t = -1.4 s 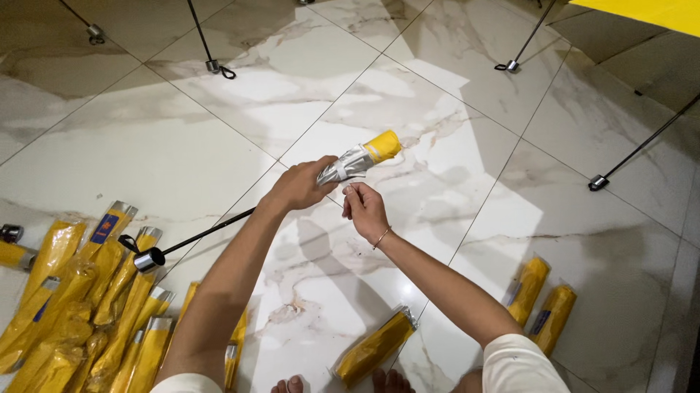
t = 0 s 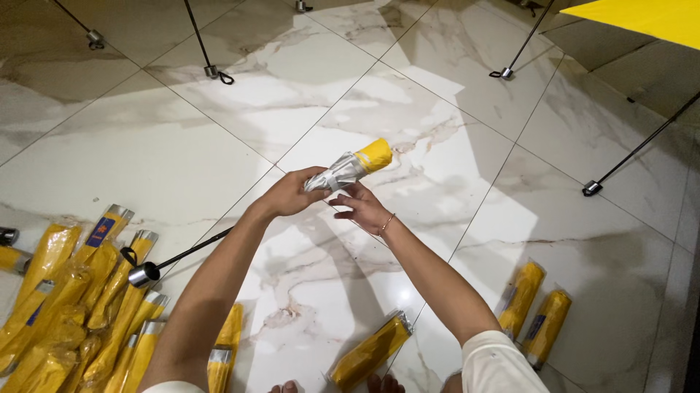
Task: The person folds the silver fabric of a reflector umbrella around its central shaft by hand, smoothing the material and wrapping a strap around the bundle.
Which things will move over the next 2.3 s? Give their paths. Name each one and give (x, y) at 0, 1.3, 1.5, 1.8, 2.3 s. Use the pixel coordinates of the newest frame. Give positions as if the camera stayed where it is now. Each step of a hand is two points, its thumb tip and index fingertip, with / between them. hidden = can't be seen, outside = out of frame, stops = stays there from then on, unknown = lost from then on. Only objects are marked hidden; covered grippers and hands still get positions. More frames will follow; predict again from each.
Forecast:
folded yellow and silver umbrella: (320, 182) (313, 190) (315, 190) (316, 192) (329, 198)
left hand: (329, 195)/(335, 173) (319, 202)/(325, 183) (322, 204)/(329, 186) (319, 204)/(329, 184) (328, 207)/(341, 189)
right hand: (336, 196)/(336, 182) (331, 198)/(327, 187) (332, 196)/(331, 196) (334, 205)/(334, 205) (346, 202)/(349, 203)

